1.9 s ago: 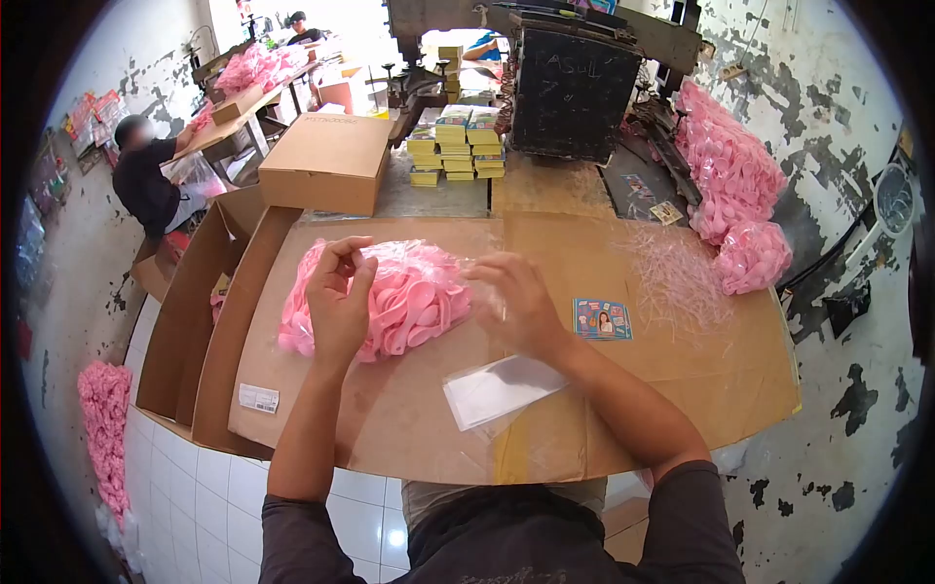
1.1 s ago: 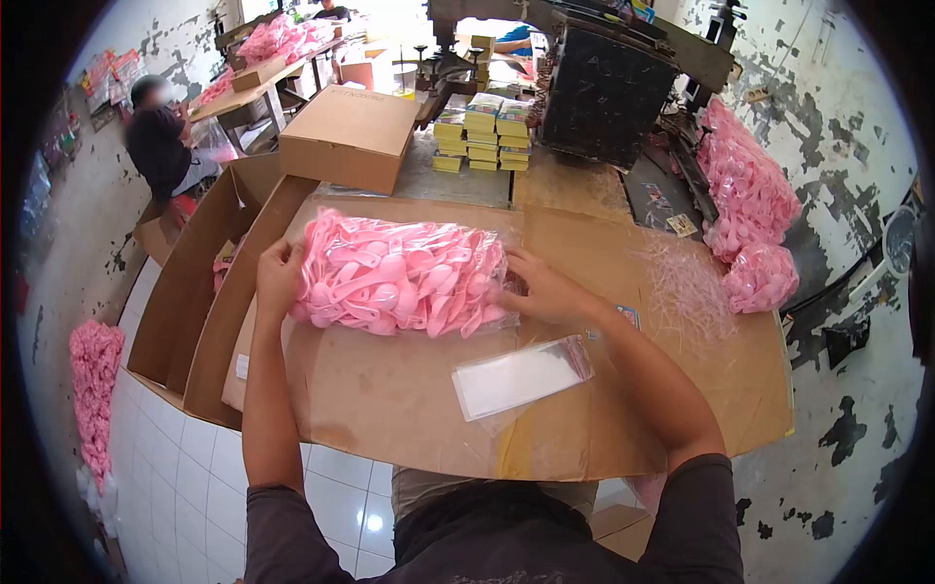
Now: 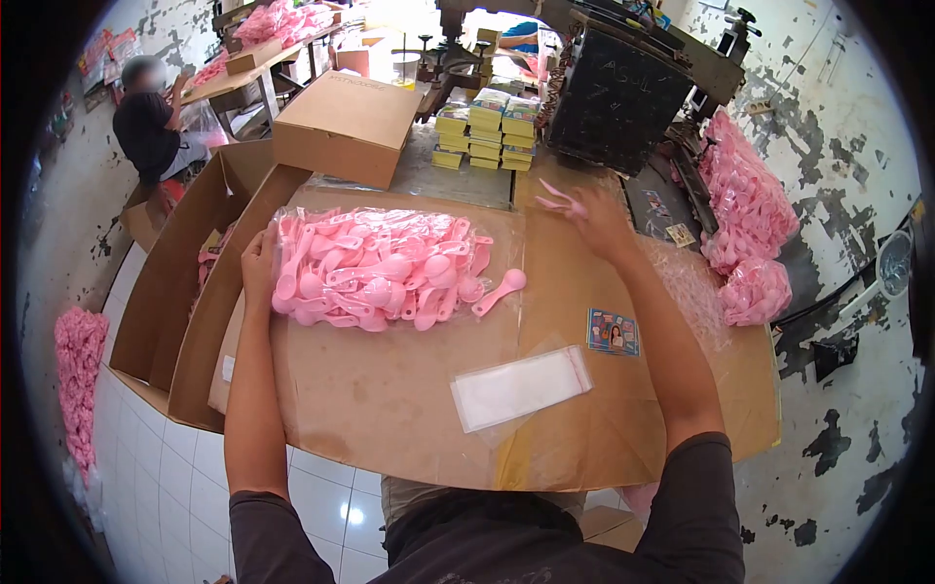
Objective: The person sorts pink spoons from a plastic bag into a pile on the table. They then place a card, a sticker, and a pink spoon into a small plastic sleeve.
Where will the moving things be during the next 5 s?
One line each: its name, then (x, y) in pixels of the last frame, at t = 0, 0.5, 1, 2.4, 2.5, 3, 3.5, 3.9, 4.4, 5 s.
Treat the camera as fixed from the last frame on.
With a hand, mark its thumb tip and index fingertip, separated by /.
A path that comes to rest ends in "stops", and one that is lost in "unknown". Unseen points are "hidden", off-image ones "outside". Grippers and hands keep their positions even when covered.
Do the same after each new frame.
small bunch of pink spoons: hidden hidden (487, 278) (574, 220) (576, 202) (575, 198) (575, 198) hidden hidden hidden
pair of pink spoons: hidden hidden hidden (514, 250) (514, 250) (531, 253) (574, 213) (574, 213) (574, 213) hidden
pink plastic spoon: hidden hidden hidden hidden hidden hidden (485, 277) (539, 256) (562, 183) hidden
pink plastic spoon: hidden hidden hidden hidden hidden hidden hidden (490, 301) (494, 307) (565, 198)
right hand: (575, 212)/(574, 195) (496, 275)/(477, 256) (498, 273)/(488, 264) (587, 232)/(584, 221) (586, 216)/(583, 202) (557, 250)/(541, 243) (495, 297)/(482, 277) (566, 251)/(562, 238) (521, 306)/(502, 285) (573, 224)/(569, 201)

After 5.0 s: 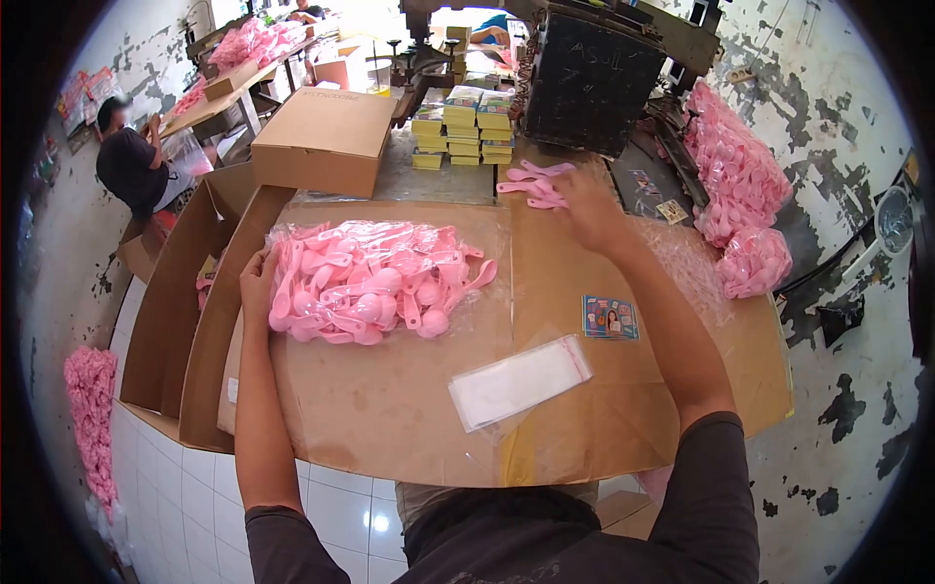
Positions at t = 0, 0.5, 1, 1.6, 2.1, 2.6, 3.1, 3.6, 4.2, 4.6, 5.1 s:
pink plastic spoon: (473, 283) (471, 287) (468, 277) (547, 166) hidden hidden hidden hidden hidden hidden hidden
pink plastic spoon: hidden hidden hidden hidden (500, 252) (547, 218) (547, 218) (547, 218) hidden hidden hidden
pink plastic spoon: hidden hidden hidden (482, 300) (482, 300) (482, 300) (482, 300) (520, 311) (554, 263) (565, 220) hidden
pink plastic spoon: hidden hidden hidden hidden hidden hidden hidden (487, 275) (531, 224) hidden hidden
right hand: (557, 212)/(551, 189) (484, 277)/(480, 262) (481, 271)/(480, 259) (533, 239)/(525, 218) (517, 257)/(507, 247) (483, 284)/(500, 279) (535, 206)/(546, 192) (511, 293)/(500, 273) (552, 262)/(547, 256) (495, 261)/(486, 246) (514, 268)/(502, 252)

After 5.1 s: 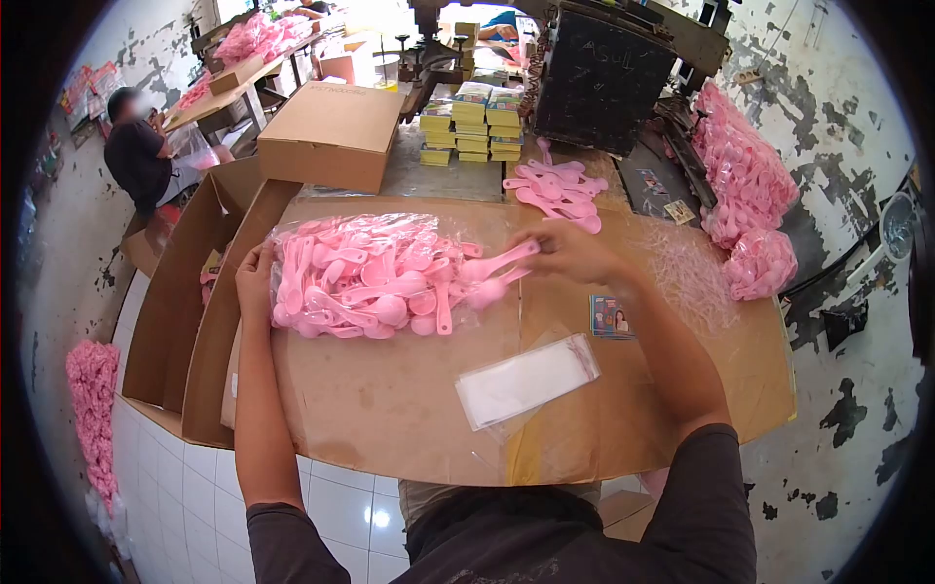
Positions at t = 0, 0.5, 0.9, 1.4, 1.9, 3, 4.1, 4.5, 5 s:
pink plastic spoon: (498, 261) (556, 226) (556, 226) hidden hidden hidden hidden hidden hidden
pink plastic spoon: (497, 286) (528, 268) (575, 223) hidden hidden hidden hidden hidden hidden
pink plastic spoon: hidden hidden hidden hidden hidden hidden (473, 302) (489, 300) (518, 300)
pink plastic spoon: hidden hidden hidden hidden hidden hidden (493, 309) (518, 320) (529, 320)
left hand: (268, 243)/(275, 246) (270, 243)/(277, 241) (268, 246)/(279, 243) (292, 250)/(284, 224) (289, 248)/(293, 240) stops
right hand: (523, 267)/(511, 250) (539, 265)/(526, 252) (475, 259)/(479, 248) (568, 196)/(579, 175) (472, 255)/(467, 240) (489, 295)/(478, 276) (512, 299)/(503, 286) (518, 300)/(514, 285) (560, 237)/(555, 217)

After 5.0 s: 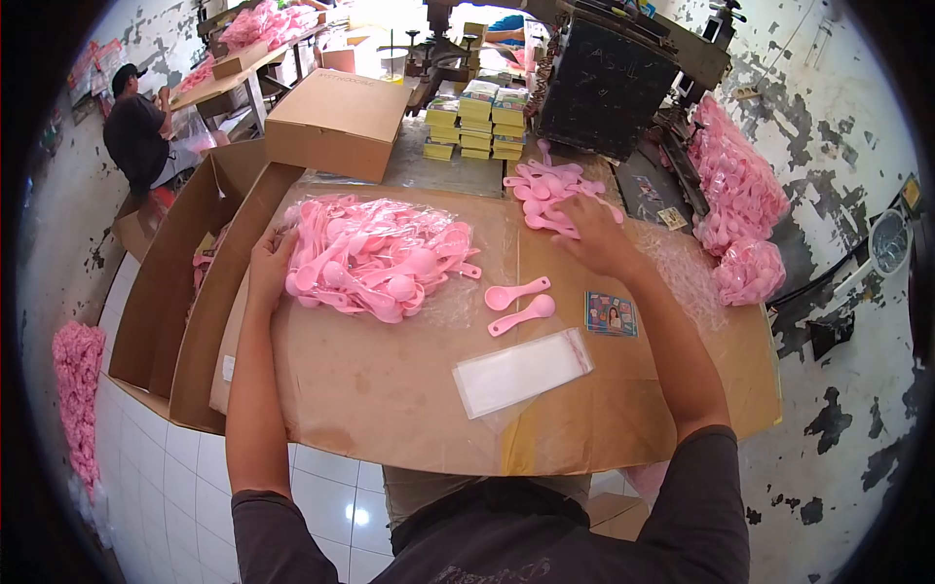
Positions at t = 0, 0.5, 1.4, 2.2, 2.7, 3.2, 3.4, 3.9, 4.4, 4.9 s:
pink plastic spoon: (516, 292) (542, 221) (550, 218) hidden hidden hidden hidden hidden hidden hidden
small bunch of pink spoons: hidden hidden hidden hidden (480, 255) (529, 222) (556, 211) (554, 215) hidden hidden
pink plastic spoon: hidden hidden hidden hidden hidden (534, 295) (534, 295) (481, 284) (567, 200) (569, 215)
right hand: (559, 233)/(555, 213) (550, 244)/(545, 229) (487, 261)/(491, 252) (473, 251)/(474, 235) (498, 251)/(496, 238) (549, 212)/(550, 215) (554, 221)/(562, 203) (478, 296)/(482, 279) (564, 207)/(574, 189) (479, 286)/(480, 264)

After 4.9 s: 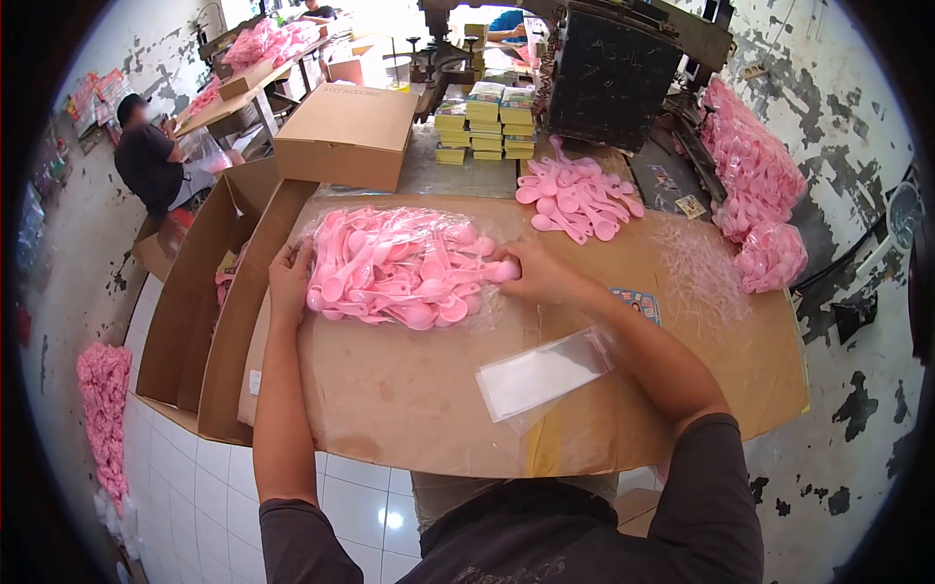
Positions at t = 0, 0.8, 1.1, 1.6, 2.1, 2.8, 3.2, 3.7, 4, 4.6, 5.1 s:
pink plastic spoon: (488, 272) (537, 254) (573, 191) hidden hidden hidden hidden hidden hidden hidden hidden
small bunch of pink spoons: hidden hidden hidden hidden hidden hidden (474, 254) (530, 228) (575, 198) hidden hidden
left hand: (309, 243)/(313, 240) (310, 242)/(315, 239) (311, 243)/(315, 241) (311, 242)/(316, 241) (302, 241)/(319, 243) (305, 240)/(313, 239) (304, 237)/(310, 233) (324, 248)/(304, 222) (325, 247)/(318, 228) stops
right hand: (499, 289)/(498, 266) (563, 262)/(569, 250) (534, 243)/(526, 215) (527, 280)/(518, 259) (530, 248)/(522, 226) (562, 241)/(560, 234) (488, 259)/(480, 237) (557, 240)/(555, 230) (519, 266)/(496, 246) (557, 255)/(540, 246) (499, 318)/(488, 297)

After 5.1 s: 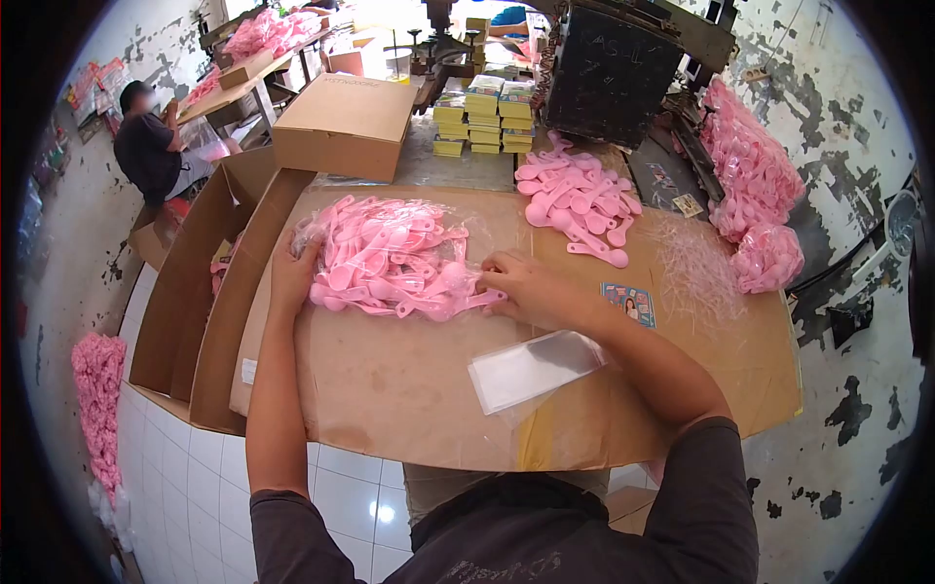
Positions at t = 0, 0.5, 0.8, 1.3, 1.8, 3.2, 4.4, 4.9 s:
small bunch of pink spoons: hidden hidden hidden hidden (470, 264) (522, 247) (571, 197) hidden
pink plastic spoon: hidden hidden hidden hidden hidden hidden (499, 256) (575, 196)
right hand: (493, 310)/(482, 289) (574, 238)/(569, 231) (508, 308)/(512, 298) (513, 263)/(506, 239) (472, 272)/(473, 261) (550, 241)/(538, 236) (534, 263)/(512, 248) (505, 251)/(490, 224)

